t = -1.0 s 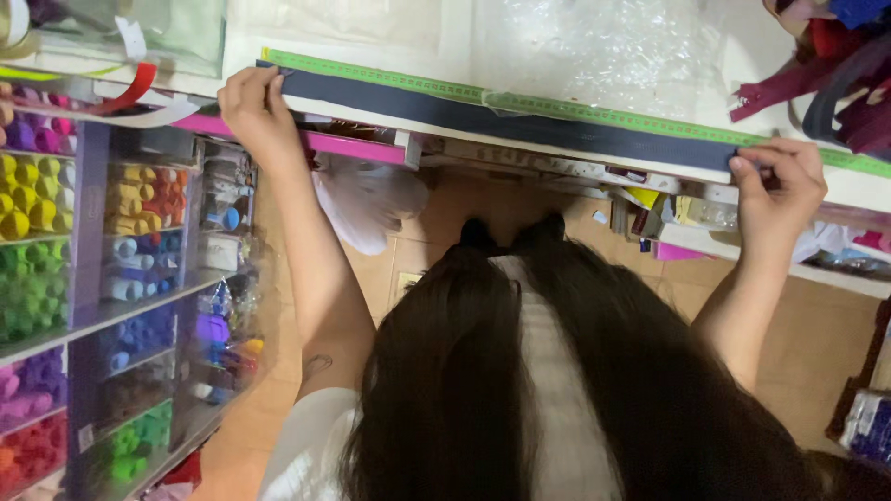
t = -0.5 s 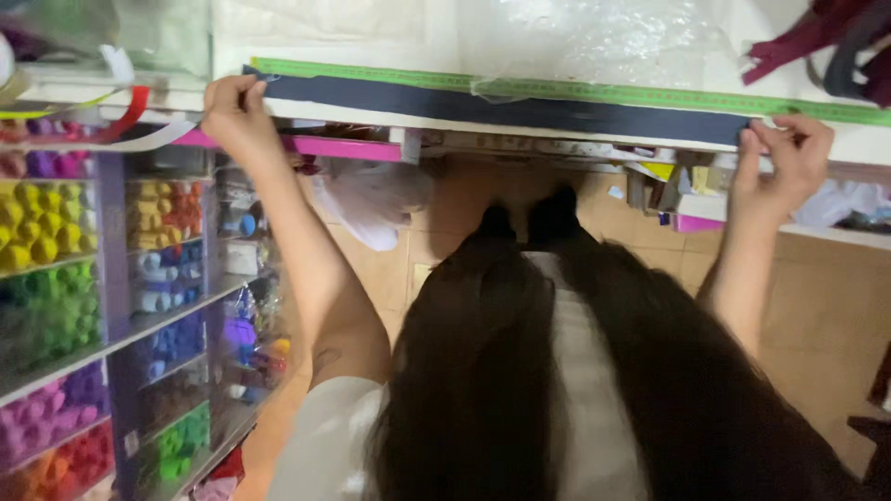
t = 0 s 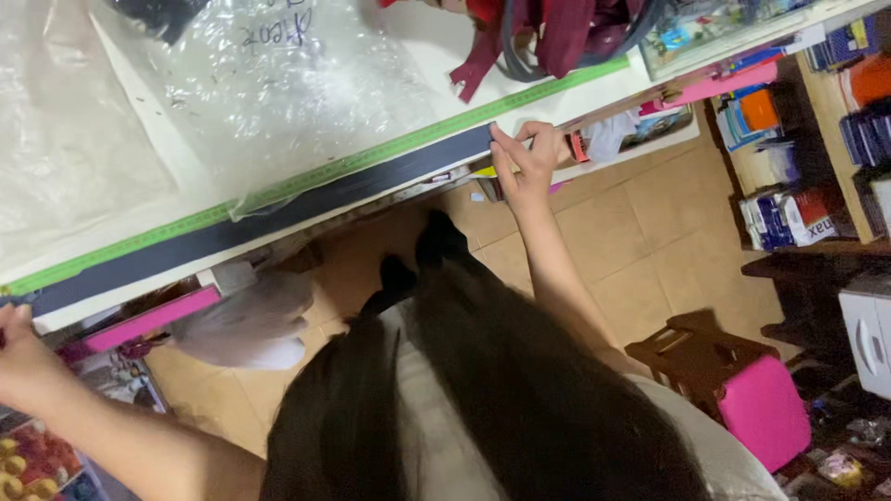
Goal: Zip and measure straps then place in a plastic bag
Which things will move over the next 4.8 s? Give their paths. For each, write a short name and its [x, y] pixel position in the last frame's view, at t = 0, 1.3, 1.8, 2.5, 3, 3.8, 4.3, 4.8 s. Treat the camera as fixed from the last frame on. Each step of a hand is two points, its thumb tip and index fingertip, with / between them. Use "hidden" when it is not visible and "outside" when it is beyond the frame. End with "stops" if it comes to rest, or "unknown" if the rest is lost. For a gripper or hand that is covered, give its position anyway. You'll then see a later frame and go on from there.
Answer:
dark navy zipper strap: [265, 223] [266, 249] [322, 211] [333, 190] [356, 168] outside outside outside
right hand: [498, 141]/[491, 127] [317, 211]/[310, 193] [379, 201]/[371, 180] [348, 232]/[342, 228] [340, 184]/[358, 184] outside [168, 50]/[140, 11] [434, 128]/[422, 114]

